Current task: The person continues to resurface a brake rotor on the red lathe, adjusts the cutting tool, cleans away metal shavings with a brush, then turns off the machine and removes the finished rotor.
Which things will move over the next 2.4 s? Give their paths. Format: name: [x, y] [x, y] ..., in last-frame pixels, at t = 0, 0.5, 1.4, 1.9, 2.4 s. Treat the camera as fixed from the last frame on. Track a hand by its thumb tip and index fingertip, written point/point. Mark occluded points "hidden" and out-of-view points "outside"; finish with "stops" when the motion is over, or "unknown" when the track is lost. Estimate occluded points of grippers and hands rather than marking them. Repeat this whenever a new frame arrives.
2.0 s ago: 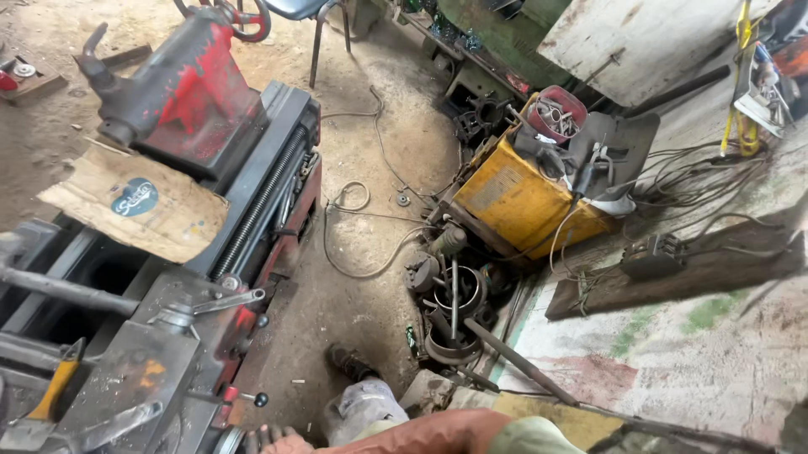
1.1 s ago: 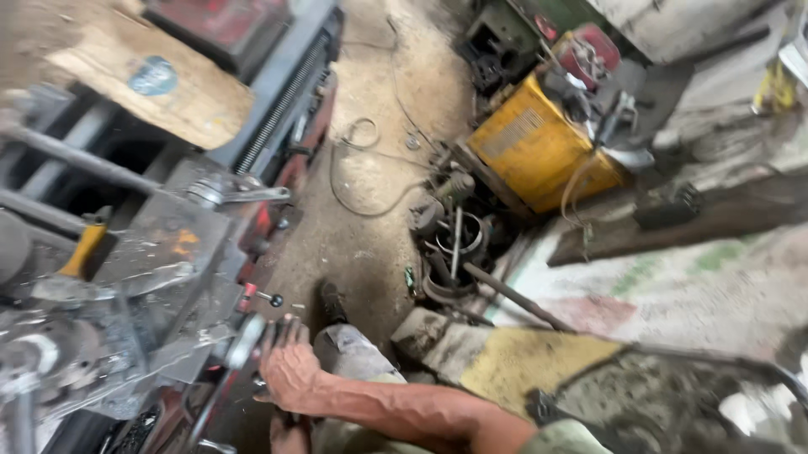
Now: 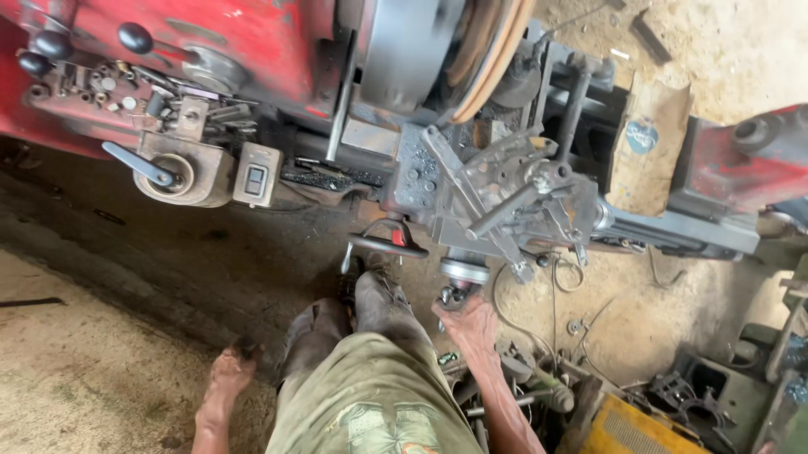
left hand: [270, 346]/[254, 359] [260, 373]/[256, 383] [263, 364]/[263, 374] [251, 360]/[248, 373] [243, 347]/[217, 382]
right hand: [437, 312]/[460, 326] [441, 309]/[470, 318] [447, 308]/[476, 324] [446, 308]/[460, 291] [453, 311]/[460, 305]

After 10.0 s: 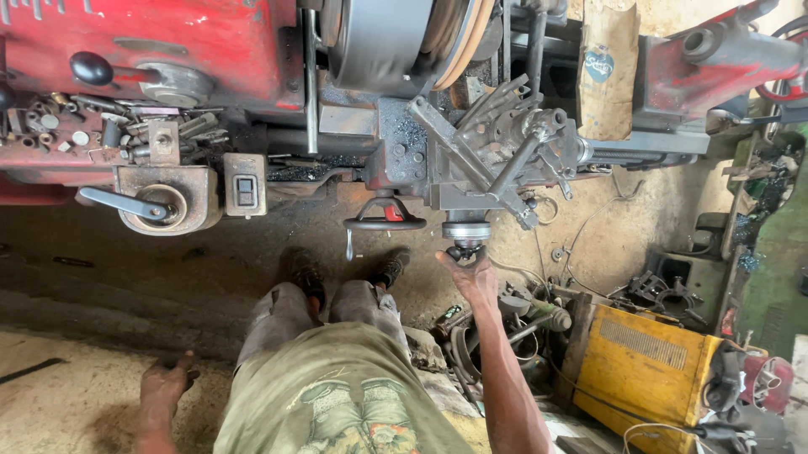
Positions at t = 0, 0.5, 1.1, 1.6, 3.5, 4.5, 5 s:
left hand: [193, 353]/[189, 374] [196, 360]/[194, 380] [197, 359]/[198, 389] [195, 360]/[193, 379] unknown
right hand: [440, 259]/[481, 247] [436, 260]/[474, 257] [439, 257]/[457, 256] [443, 260]/[455, 263] [463, 267]/[466, 266] [466, 254]/[457, 250] [464, 261]/[453, 254]

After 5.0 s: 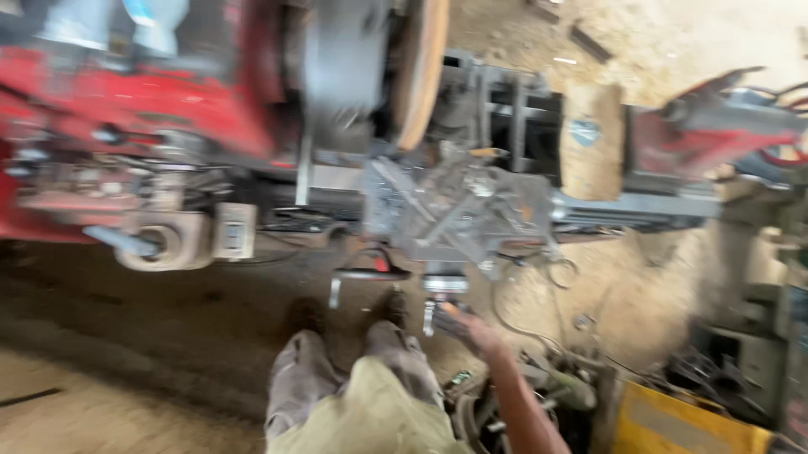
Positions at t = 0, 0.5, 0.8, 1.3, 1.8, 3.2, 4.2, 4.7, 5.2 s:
right hand: [445, 327]/[437, 320] [441, 336]/[430, 326] [442, 323]/[423, 322] [450, 323]/[426, 322] [448, 317]/[448, 325] [471, 333]/[466, 313] [453, 351]/[457, 343] [439, 349]/[462, 355] [431, 334]/[453, 338]

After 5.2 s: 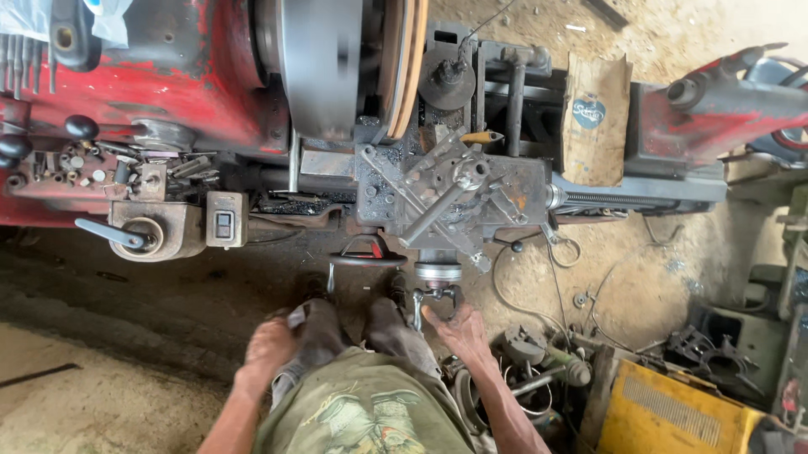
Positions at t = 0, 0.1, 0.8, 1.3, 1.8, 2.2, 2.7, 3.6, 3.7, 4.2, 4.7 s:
left hand: [298, 330]/[281, 336] [265, 339]/[247, 355] [207, 355]/[179, 378] [210, 357]/[176, 380] [209, 357]/[187, 382] [209, 361]/[180, 378] [207, 360]/[178, 383] [203, 367]/[179, 391] [204, 367]/[183, 392] [206, 365]/[183, 391] [211, 363]/[183, 390]
right hand: [426, 315]/[449, 318] [421, 313]/[447, 310] [415, 310]/[461, 290] [427, 307]/[452, 292] [424, 306]/[447, 297] [425, 309]/[438, 304] [424, 312]/[442, 303] [419, 314]/[431, 304] stops

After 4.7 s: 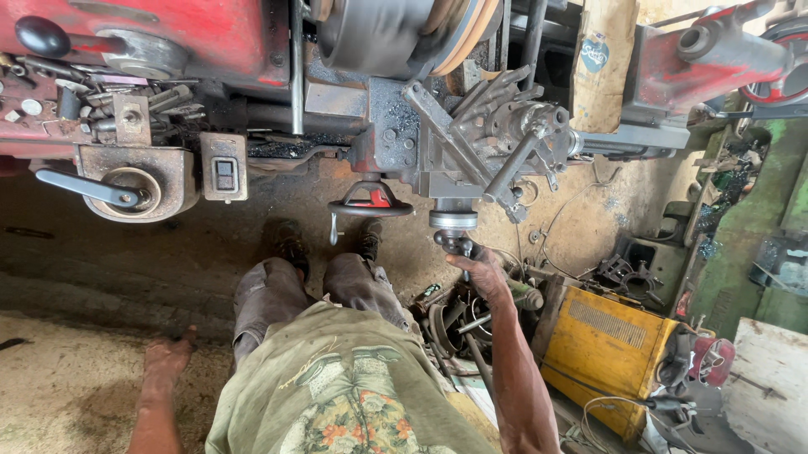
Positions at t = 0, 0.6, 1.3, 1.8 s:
left hand: [203, 323]/[172, 352] [203, 322]/[173, 348] [376, 202]/[370, 183] [468, 90]/[447, 59]

